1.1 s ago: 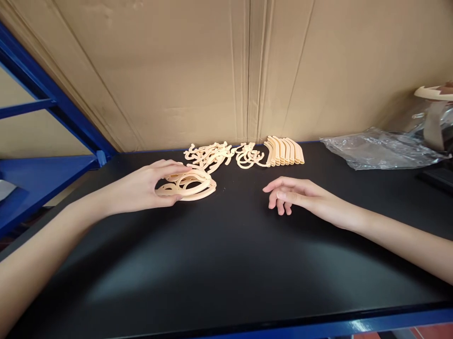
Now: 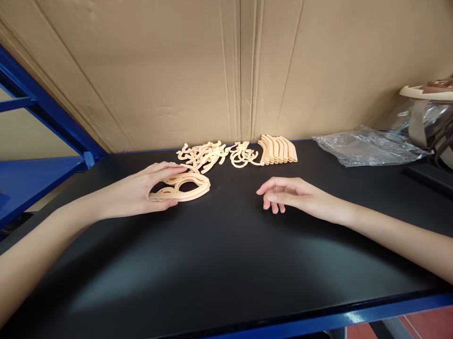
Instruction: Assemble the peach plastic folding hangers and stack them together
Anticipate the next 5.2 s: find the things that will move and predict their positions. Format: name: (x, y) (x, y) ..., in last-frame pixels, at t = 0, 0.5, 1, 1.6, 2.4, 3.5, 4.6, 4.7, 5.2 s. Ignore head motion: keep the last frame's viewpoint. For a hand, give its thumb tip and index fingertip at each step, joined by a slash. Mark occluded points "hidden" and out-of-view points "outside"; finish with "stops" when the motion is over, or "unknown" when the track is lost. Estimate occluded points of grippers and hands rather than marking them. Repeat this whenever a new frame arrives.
small peach hanger clip: hidden hidden hidden hidden hidden (177, 162) (257, 193) (249, 197) (253, 196)
left hand: (178, 200)/(188, 169) (179, 198)/(182, 173) (177, 197)/(181, 173) (174, 199)/(180, 172) (167, 199)/(172, 169) (181, 166)/(180, 167) (253, 189)/(242, 192) (240, 174)/(231, 180) (204, 160)/(196, 163)
right hand: (267, 197)/(259, 198) (268, 198)/(260, 200) (268, 198)/(260, 201) (268, 198)/(260, 201) (268, 199)/(260, 202) (270, 198)/(262, 203) (266, 198)/(268, 198) (266, 198)/(268, 197) (268, 197)/(264, 192)

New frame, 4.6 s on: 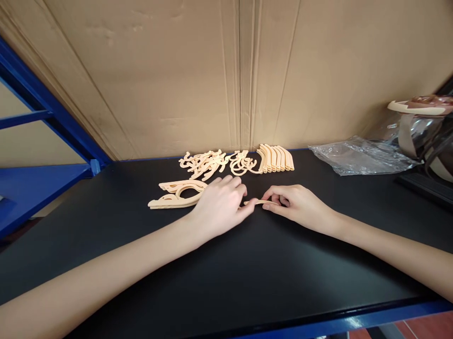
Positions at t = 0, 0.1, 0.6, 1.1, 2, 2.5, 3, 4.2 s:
small peach hanger clip: hidden hidden hidden (203, 159) (272, 186) (269, 180) (255, 198) (252, 200)
left hand: (251, 197)/(241, 200) (239, 183)/(231, 188) (205, 169)/(198, 172) (206, 164)/(202, 168) (278, 215)/(261, 223) (256, 194)/(252, 212) (246, 207)/(247, 201) (244, 210)/(244, 209)
right hand: (263, 206)/(265, 206) (263, 206)/(265, 205) (265, 205)/(262, 200) (267, 204)/(264, 200) (269, 200)/(266, 212) (269, 198)/(266, 208) (269, 194)/(256, 189) (266, 204)/(254, 202)

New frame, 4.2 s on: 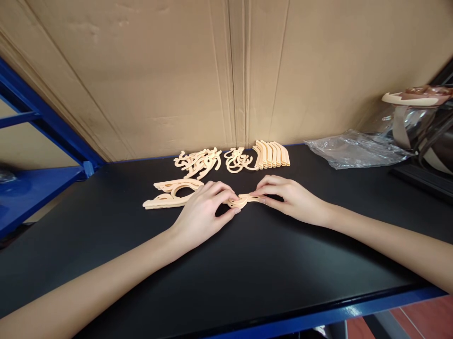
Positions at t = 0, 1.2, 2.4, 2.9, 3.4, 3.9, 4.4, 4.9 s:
peach hanger hook: hidden (244, 161) (273, 184) (279, 199) stops
left hand: (238, 207)/(238, 206) (246, 175)/(247, 173) (257, 189)/(257, 194) (251, 211)/(262, 200) (236, 203)/(246, 196) (234, 201)/(243, 195) stops
right hand: (260, 200)/(248, 199) (260, 200)/(250, 198) (273, 169)/(270, 184) (270, 180)/(268, 184) (273, 179)/(271, 181) (248, 179)/(247, 175) (248, 176)/(248, 172) (257, 153)/(250, 151)

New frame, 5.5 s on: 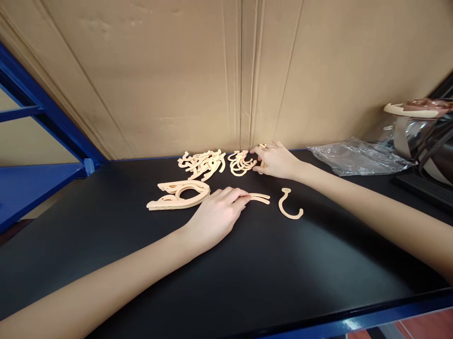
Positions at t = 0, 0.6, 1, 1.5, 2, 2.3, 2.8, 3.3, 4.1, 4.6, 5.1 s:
curved peach hanger arm: hidden hidden hidden hidden hidden (257, 166) (239, 186) (242, 187) (252, 191) stops
curved peach hanger arm: hidden hidden hidden hidden hidden (258, 161) (238, 183) (242, 183) (252, 187) stops
left hand: (243, 205)/(250, 199) (243, 204)/(251, 200) (243, 205)/(251, 200) (244, 205)/(251, 200) (245, 205)/(251, 200) (247, 207)/(254, 204) (249, 211)/(256, 207) (250, 211)/(254, 208) (242, 214)/(245, 206) stops
right hand: (254, 167)/(252, 155) (261, 148)/(270, 143) (266, 151)/(271, 145) (265, 151)/(273, 145) unknown

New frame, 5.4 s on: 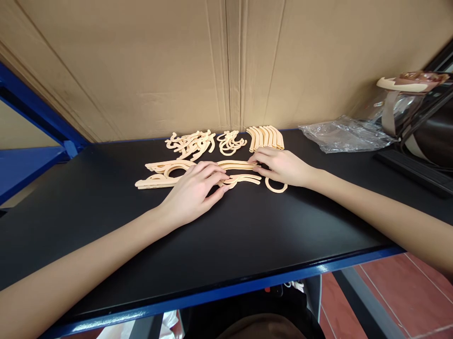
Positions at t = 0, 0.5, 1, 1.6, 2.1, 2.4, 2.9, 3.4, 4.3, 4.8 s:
peach hanger hook: (275, 185) (275, 185) (274, 189) (260, 151) (262, 150) (261, 151) (240, 196) (251, 168) (247, 160) (245, 171)
curved peach hanger arm: (236, 167) (236, 167) (236, 167) (233, 166) (232, 168) (224, 170) (182, 203) (204, 181) (209, 187) (214, 189)
left hand: (228, 187)/(229, 183) (224, 188)/(228, 182) (223, 187)/(227, 182) (212, 174)/(209, 172) (202, 159)/(203, 161) (196, 149)/(196, 152) (210, 167)/(218, 169) (217, 187)/(211, 179) (231, 190)/(228, 195) (234, 195)/(237, 191)
right hand: (254, 167)/(252, 167) (271, 155)/(263, 154) (276, 179)/(279, 182) (262, 151)/(268, 155) (263, 149)/(270, 153) (262, 152)/(269, 156) (242, 192)/(244, 199) (253, 163)/(257, 170) (248, 160)/(251, 163) (245, 172)/(243, 170)

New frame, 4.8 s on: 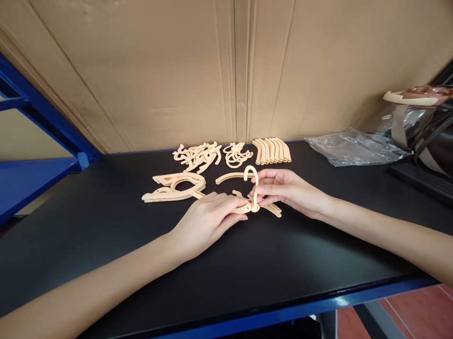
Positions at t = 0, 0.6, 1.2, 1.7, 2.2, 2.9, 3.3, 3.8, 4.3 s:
peach hanger hook: (253, 185) (254, 183) (253, 185) (246, 178) (227, 173) (213, 183) (223, 180) (229, 182) (228, 186)
curved peach hanger arm: (224, 205) (228, 209) (228, 212) (208, 209) (198, 208) (203, 219) (203, 215) (205, 226) (203, 229)
curved peach hanger arm: (235, 175) (235, 175) (235, 175) (235, 175) (249, 179) (252, 192) (254, 192) (254, 200) (251, 207)
left hand: (245, 214)/(248, 209) (244, 217)/(255, 200) (243, 218)/(248, 210) (236, 207)/(240, 195) (231, 195)/(227, 197) (233, 194)/(229, 208) (227, 188)/(234, 194) (236, 199)/(243, 202) (234, 204)/(237, 207)
right hand: (256, 190)/(253, 186) (255, 190)/(260, 187) (255, 193)/(251, 178) (260, 181)/(251, 170) (261, 184)/(251, 168) (254, 192)/(261, 193) (253, 198)/(261, 195) (253, 204)/(260, 199) (253, 212)/(264, 205)

